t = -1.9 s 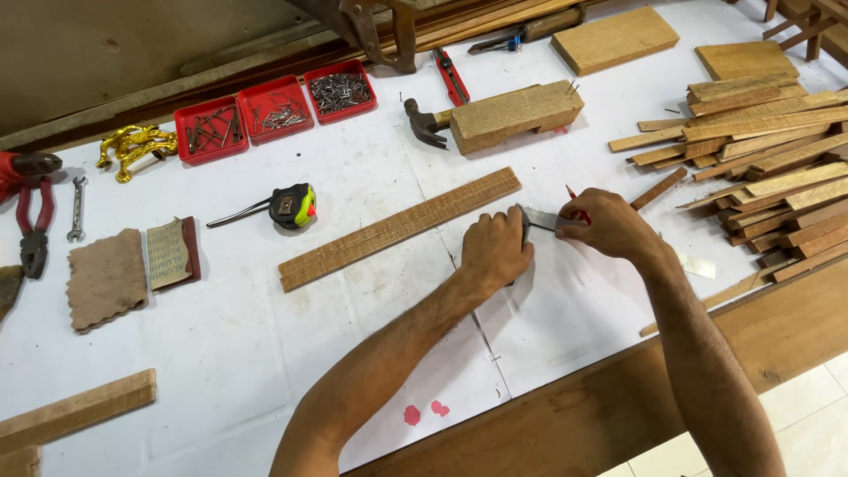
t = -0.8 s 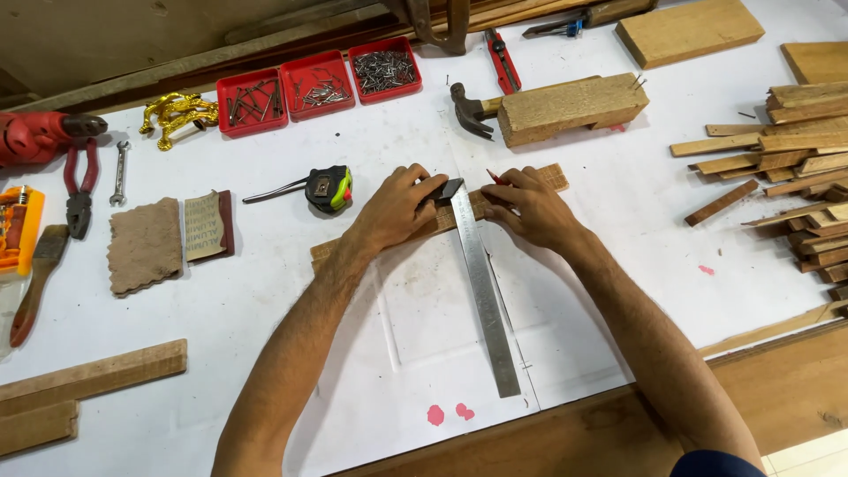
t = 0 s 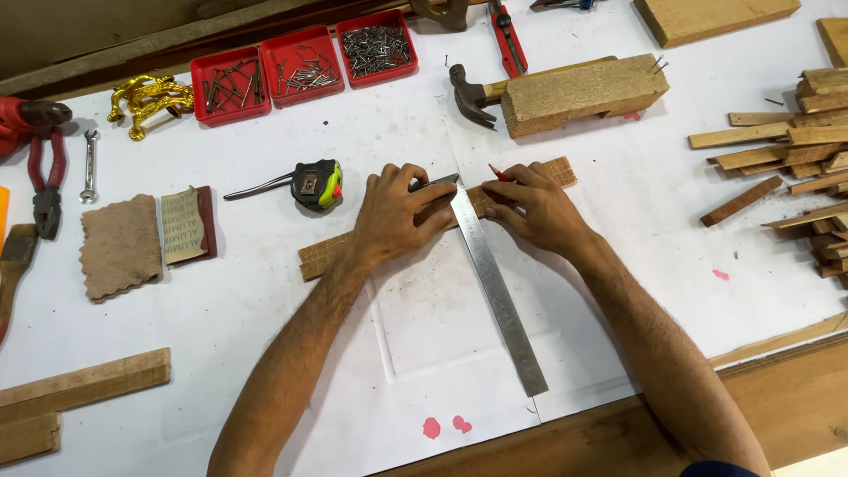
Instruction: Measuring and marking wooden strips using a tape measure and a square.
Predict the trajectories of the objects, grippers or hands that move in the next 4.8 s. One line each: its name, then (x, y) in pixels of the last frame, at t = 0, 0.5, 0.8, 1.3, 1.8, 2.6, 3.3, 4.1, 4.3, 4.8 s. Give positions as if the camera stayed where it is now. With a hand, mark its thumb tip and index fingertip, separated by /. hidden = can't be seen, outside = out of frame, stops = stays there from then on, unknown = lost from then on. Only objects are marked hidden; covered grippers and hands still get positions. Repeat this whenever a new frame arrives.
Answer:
steel try square with dark handle: (484, 258) (486, 259) (486, 259) (493, 262) (492, 258) (492, 258) (492, 257) (493, 259) (490, 260) (471, 178)
red pencil: (504, 176) (505, 176) (505, 175) (515, 176) (485, 196) (493, 214) (487, 190) (564, 170) (591, 171) (606, 171)
left hand: (448, 216)/(451, 193) (457, 234)/(457, 202) (457, 231)/(458, 200) (459, 224)/(460, 205) (452, 225)/(450, 218) (451, 225)/(449, 222) (454, 225)/(451, 217) (448, 221)/(459, 203) (442, 209)/(461, 184) (409, 158)/(416, 137)
right hand: (487, 213)/(485, 187) (488, 211)/(486, 187) (487, 212)/(485, 186) (498, 180)/(489, 170) (479, 190)/(479, 192) (488, 214)/(505, 225) (485, 187)/(482, 184) (572, 182)/(570, 162) (594, 185)/(591, 175) (612, 187)/(614, 177)

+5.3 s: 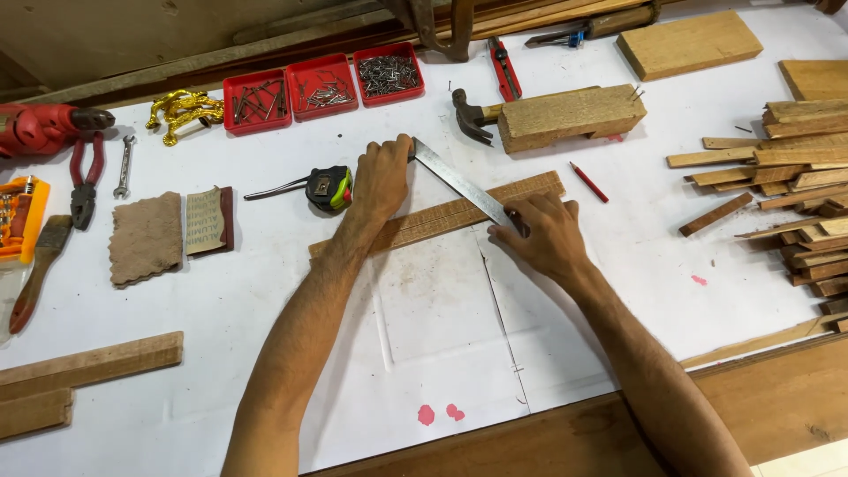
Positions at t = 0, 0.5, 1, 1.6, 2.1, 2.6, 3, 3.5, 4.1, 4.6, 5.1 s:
steel try square with dark handle: (457, 182) (453, 162) (444, 146) stops
long wooden strip: (436, 213) (436, 219) (411, 243) (361, 246) (332, 261) (335, 268) (302, 267) (329, 263) stops
long wooden strip: (440, 225) (440, 225) (440, 225) (402, 264) (391, 244) (377, 236) (403, 239) (380, 228) stops
short wooden strip: (24, 413) (24, 413) (24, 413) (24, 413) (24, 413) (24, 413) (24, 413) (20, 396) (51, 366) (332, 262) (406, 245)
left hand: (398, 166)/(405, 151) (447, 245)/(429, 221) (422, 269)/(418, 230) (369, 266)/(370, 246) (338, 283)/(340, 260) (332, 291)/(333, 276) (234, 315)/(227, 303) outside outside (261, 326)/(261, 315) (351, 274)/(353, 255)
right hand: (493, 235)/(506, 216) (501, 201)/(514, 183) (488, 180)/(499, 163) (451, 248)/(449, 237) (444, 248)/(448, 238) (399, 246)/(402, 237) (272, 283)/(265, 274) (46, 418)/(33, 398) (38, 368)/(47, 353) (331, 235)/(323, 223) (448, 215)/(440, 207)

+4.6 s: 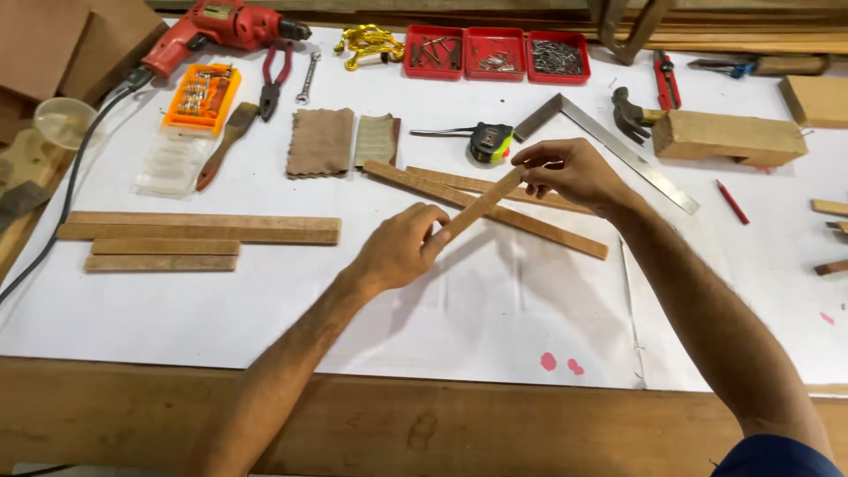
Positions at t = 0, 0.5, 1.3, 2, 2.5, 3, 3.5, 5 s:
long wooden strip: (482, 208) (482, 208) (487, 201) (482, 217) (479, 169) (465, 147) (492, 101) (453, 121)
short wooden strip: (477, 209) (546, 213) (560, 197) (564, 194) (529, 208) (526, 202) (553, 178) (545, 181)
left hand: (448, 234)/(444, 226) (516, 218)/(517, 203) (519, 228)/(514, 206) (520, 222)/(530, 200) (533, 203)/(521, 195) (528, 195)/(520, 189) (554, 180)/(531, 172) (539, 201)/(535, 187)
right hand: (523, 175)/(513, 164) (612, 192)/(601, 185) (616, 173)/(614, 158) (615, 149)/(607, 135) (572, 165)/(568, 148) (556, 183)/(545, 185) (572, 171)/(563, 177) (551, 193)/(545, 184)

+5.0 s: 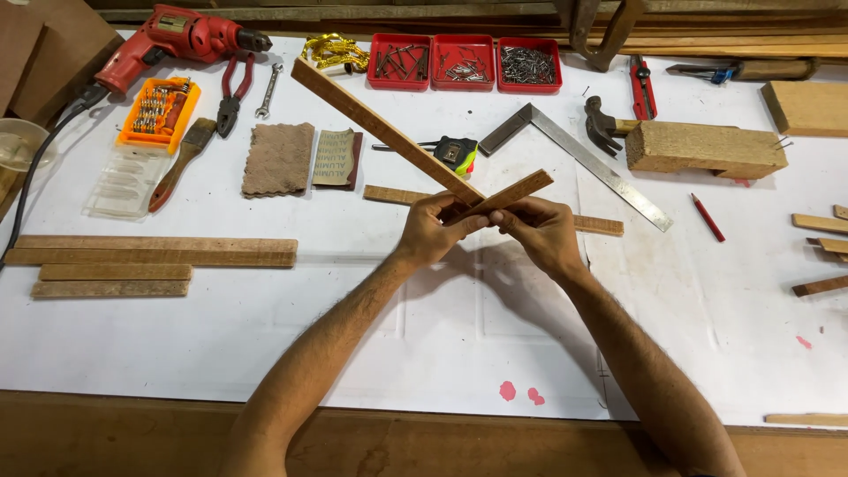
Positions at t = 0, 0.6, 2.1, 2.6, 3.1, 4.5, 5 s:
long wooden strip: (398, 142) (401, 117) (393, 133) (393, 132) (403, 127) (403, 136) (407, 140)
short wooden strip: (494, 203) (499, 204) (499, 195) (500, 193) (507, 186) (513, 195) (514, 198)

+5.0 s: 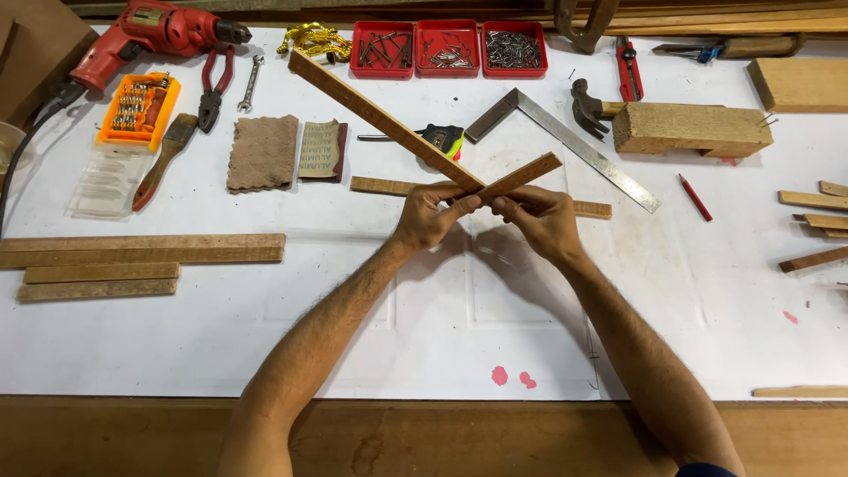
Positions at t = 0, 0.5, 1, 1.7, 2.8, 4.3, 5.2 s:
long wooden strip: (394, 129) (392, 124) (394, 124) (418, 122) (530, 242) (538, 237) (539, 237)
short wooden strip: (505, 184) (502, 182) (506, 182) (524, 181) (579, 255) (585, 250) (586, 250)
left hand: (476, 202)/(480, 199) (474, 202)/(480, 198) (477, 203)/(484, 196) (494, 204)/(497, 207) (560, 254)/(551, 239) (573, 253)/(569, 241) (576, 254)/(571, 242)
right hand: (498, 209)/(493, 197) (496, 204)/(494, 193) (493, 205)/(491, 193) (508, 204)/(503, 201) (585, 251)/(585, 252) (586, 251)/(584, 240) (591, 268)/(584, 248)

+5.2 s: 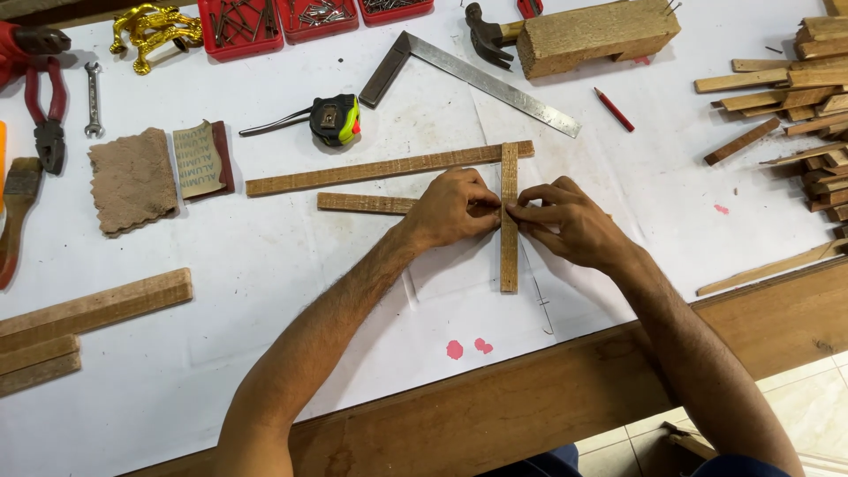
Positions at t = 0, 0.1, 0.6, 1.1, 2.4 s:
long wooden strip: (461, 212) (461, 212) (463, 212) (463, 217) (484, 221)
short wooden strip: (509, 217) (509, 219) (510, 220) (511, 224) (514, 244)
left hand: (502, 221)/(496, 208) (496, 221)/(494, 208) (504, 220)/(501, 210) (503, 221)/(498, 211) (369, 160)/(368, 145)
right hand: (521, 232)/(509, 212) (524, 232)/(510, 217) (522, 228)/(512, 213) (533, 223)/(528, 211) (417, 159)/(411, 151)

